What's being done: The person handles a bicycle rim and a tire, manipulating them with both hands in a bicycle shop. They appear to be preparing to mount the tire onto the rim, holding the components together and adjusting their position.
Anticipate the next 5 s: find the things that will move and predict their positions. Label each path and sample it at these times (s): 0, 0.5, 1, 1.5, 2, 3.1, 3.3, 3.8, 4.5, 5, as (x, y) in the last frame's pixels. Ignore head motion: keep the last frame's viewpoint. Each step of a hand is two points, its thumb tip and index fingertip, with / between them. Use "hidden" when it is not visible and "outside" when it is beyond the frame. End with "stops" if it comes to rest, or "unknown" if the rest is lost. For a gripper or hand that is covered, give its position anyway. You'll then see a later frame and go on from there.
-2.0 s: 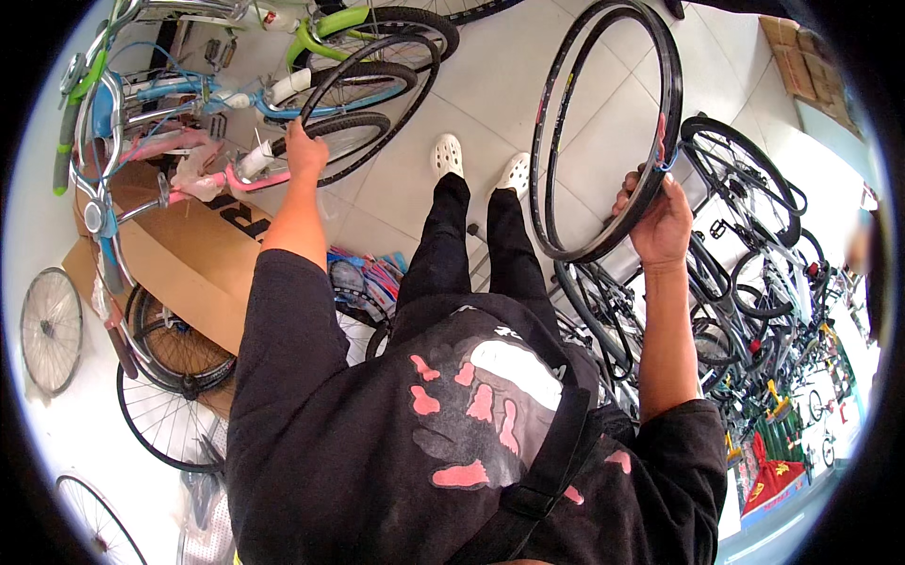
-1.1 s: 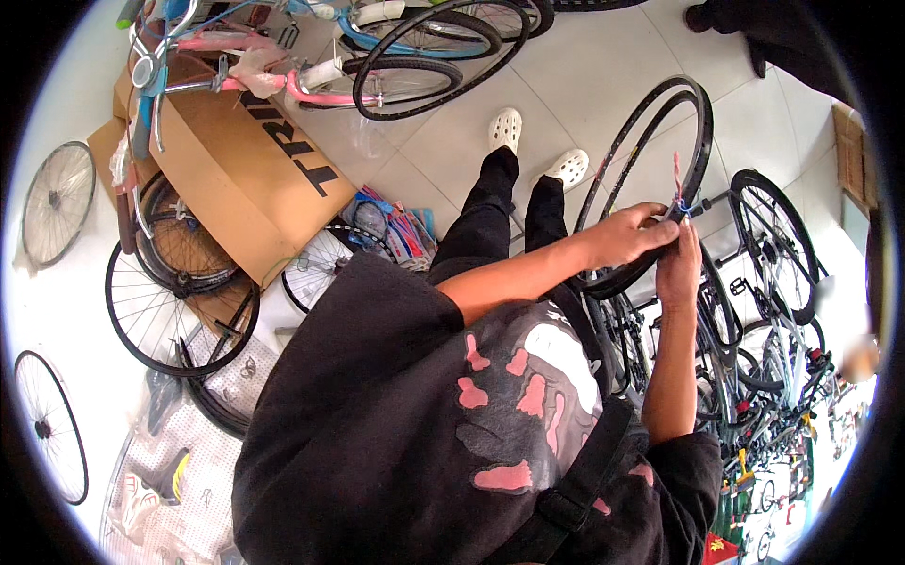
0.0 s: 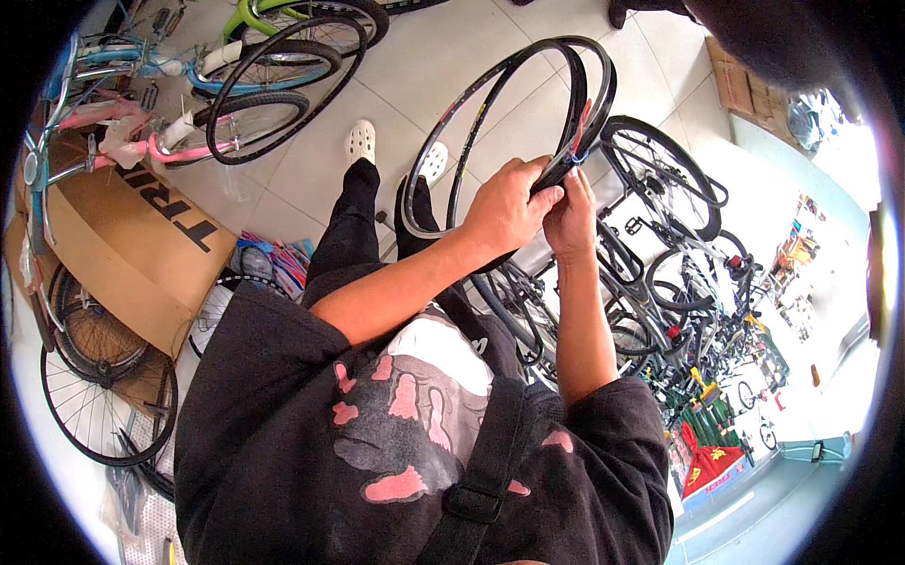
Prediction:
pair of black bicycle rims tied with wire: (511, 153) (510, 158) (510, 154) (510, 153) (511, 141) (492, 127) (482, 130) (437, 142) (430, 127) (451, 127)
left hand: (559, 192)/(556, 169) (560, 195)/(559, 168) (562, 192)/(560, 164) (557, 195)/(556, 166) (553, 191)/(553, 159) (464, 154)/(467, 137) (452, 154)/(454, 138) (412, 144)/(410, 135) (421, 167)/(418, 97) (425, 167)/(437, 115)
right hand: (571, 170)/(554, 166) (573, 171)/(557, 171) (569, 169)/(556, 167) (567, 170)/(553, 166) (563, 164)/(549, 163) (480, 134)/(475, 138) (466, 135)/(461, 140) (440, 153)/(435, 146) (441, 177)/(456, 168) (473, 205)/(477, 158)

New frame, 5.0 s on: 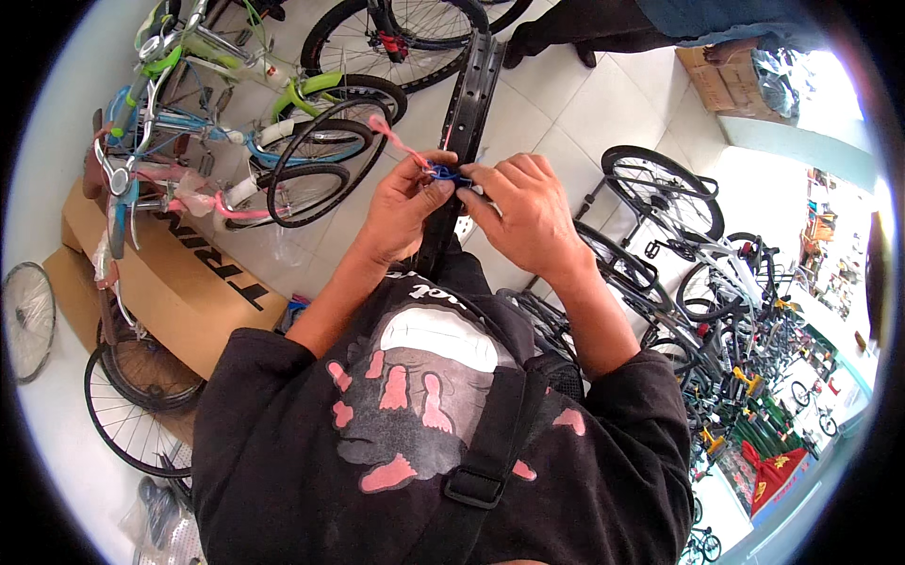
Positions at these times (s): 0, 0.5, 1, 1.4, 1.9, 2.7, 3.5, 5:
pair of black bicycle rims tied with wire: (458, 158) (395, 181) (373, 216) (408, 217) (433, 219) (434, 214) (414, 239) (437, 238)
left hand: (447, 187)/(449, 155) (430, 179)/(443, 158) (426, 183)/(425, 157) (426, 192)/(428, 163) (435, 203)/(449, 179) (457, 186)/(470, 173) (445, 203)/(452, 179) (376, 257)/(373, 236)
right hand: (478, 201)/(475, 172) (451, 187)/(454, 177) (426, 221)/(449, 215) (425, 212)/(441, 202) (460, 199)/(481, 193) (471, 208)/(484, 198) (438, 213)/(460, 205) (471, 209)/(479, 166)

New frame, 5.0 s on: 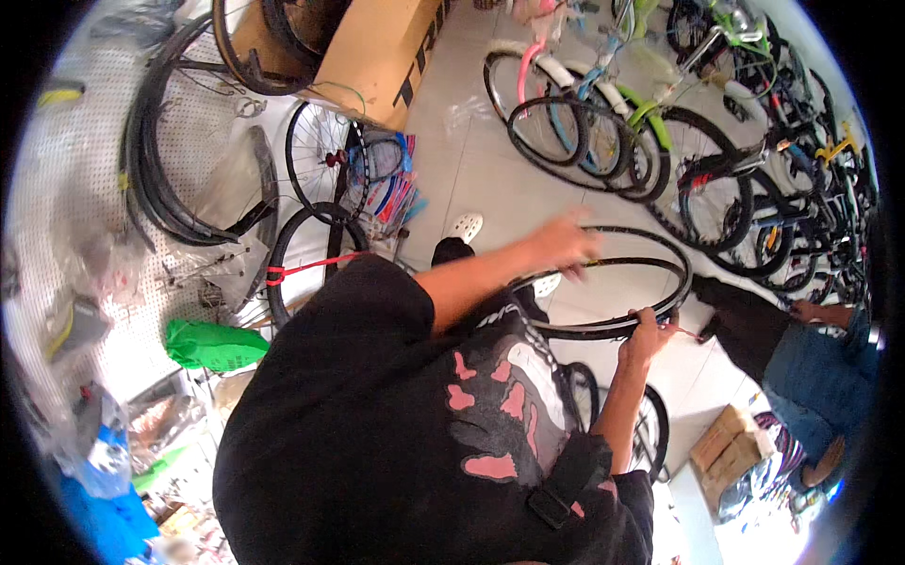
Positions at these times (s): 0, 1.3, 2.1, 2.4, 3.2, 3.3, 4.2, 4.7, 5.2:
pair of black bicycle rims tied with wire: (600, 282) (553, 306) (558, 274) (569, 297) (647, 305) (655, 315) (682, 318) (680, 331) (681, 333)
left hand: (600, 238)/(595, 225) (363, 207)/(353, 188) (412, 191)/(412, 191) (521, 248)/(530, 233) (639, 316)/(648, 286) (652, 325)/(664, 296) (673, 324)/(657, 324) (675, 344)/(672, 325) (673, 351)/(683, 322)
right hand: (646, 307)/(671, 299) (600, 368)/(634, 373) (605, 342)/(632, 359) (616, 345)/(645, 349) (678, 335)/(677, 324) (679, 340)/(682, 329) (697, 332)/(688, 326) (710, 346)/(712, 342) (707, 351)/(698, 346)

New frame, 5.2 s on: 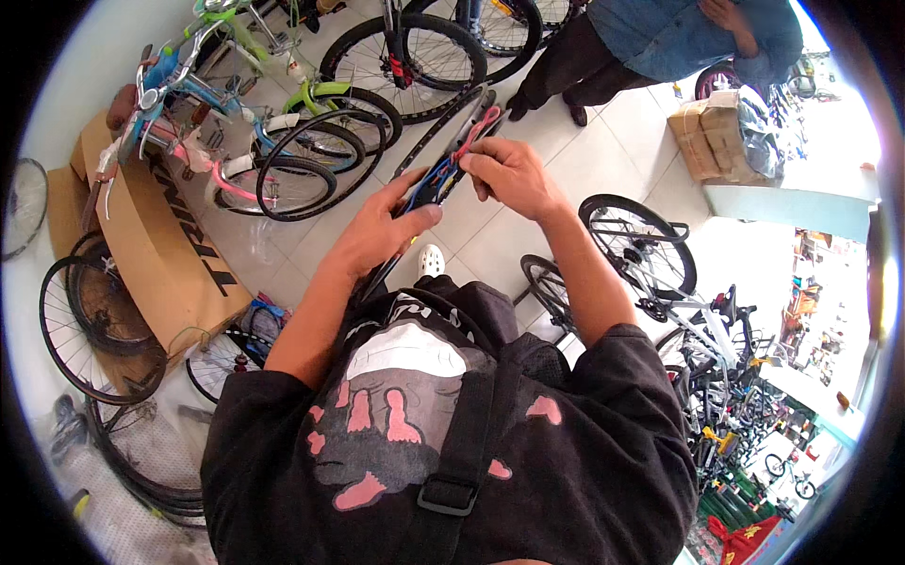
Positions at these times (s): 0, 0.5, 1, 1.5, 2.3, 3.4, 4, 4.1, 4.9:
pair of black bicycle rims tied with wire: (428, 191) (427, 192) (439, 190) (428, 197) (435, 205) (425, 194) (437, 180) (456, 174) (641, 123)
left hand: (434, 212)/(430, 178) (436, 216)/(426, 167) (424, 191)/(426, 163) (418, 187)/(426, 162) (410, 174)/(422, 177) (414, 171)/(422, 173) (409, 179)/(390, 153) (424, 158)/(403, 130) (691, 66)/(679, 43)
right hand: (466, 164)/(465, 170) (460, 170)/(449, 176) (448, 187)/(446, 179) (440, 202)/(440, 184) (441, 160)/(427, 143) (443, 160)/(445, 145) (482, 181)/(477, 188) (482, 200)/(481, 210) (616, 234)/(614, 241)

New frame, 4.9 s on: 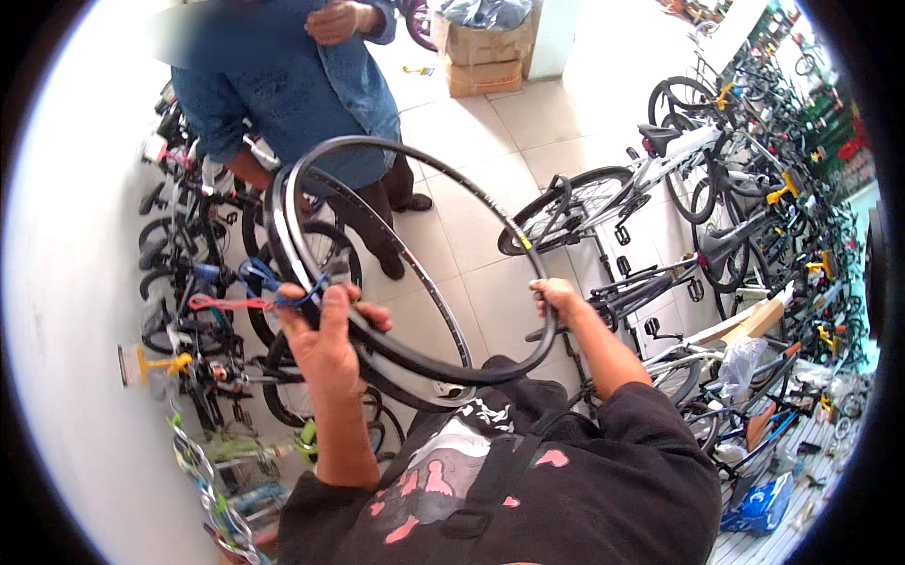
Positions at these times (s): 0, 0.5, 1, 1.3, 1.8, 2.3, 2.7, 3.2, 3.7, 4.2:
pair of black bicycle rims tied with wire: (412, 271) (465, 90) (491, 6) outside outside outside outside outside stops
left hand: (330, 291)/(305, 289) (422, 20)/(403, 22) outside outside outside (399, 4)/(405, 7) (419, 36)/(426, 40) (432, 39)/(433, 42) (449, 28)/(444, 29) (442, 29)/(449, 20)
right hand: (530, 283)/(535, 290) (569, 170)/(567, 179) (594, 69)/(577, 70) (573, 28)/(561, 32) outside outside outside outside outside outside

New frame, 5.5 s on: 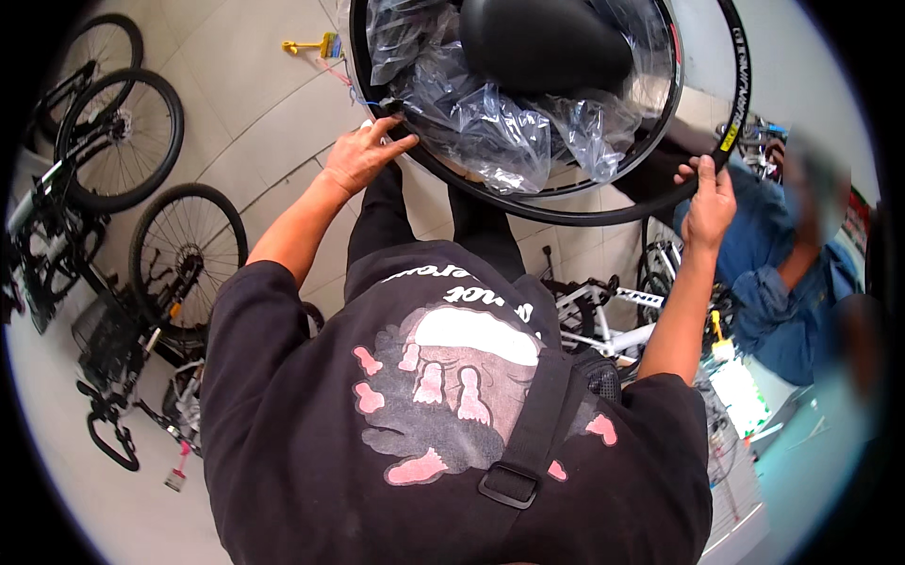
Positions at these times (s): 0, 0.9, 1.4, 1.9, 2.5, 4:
pair of black bicycle rims tied with wire: (540, 68) (518, 87) (576, 84) (587, 82) (645, 87) (603, 57)
left hand: (385, 146)/(417, 139) (363, 147)/(393, 143) (364, 146)/(393, 141) (327, 93)/(334, 61) (316, 52)/(333, 46) (373, 101)/(385, 92)
right hand: (706, 159)/(699, 155) (689, 176)/(685, 172) (746, 196)/(731, 210) (761, 215)/(742, 203) (870, 248)/(856, 213) (776, 521)/(850, 299)

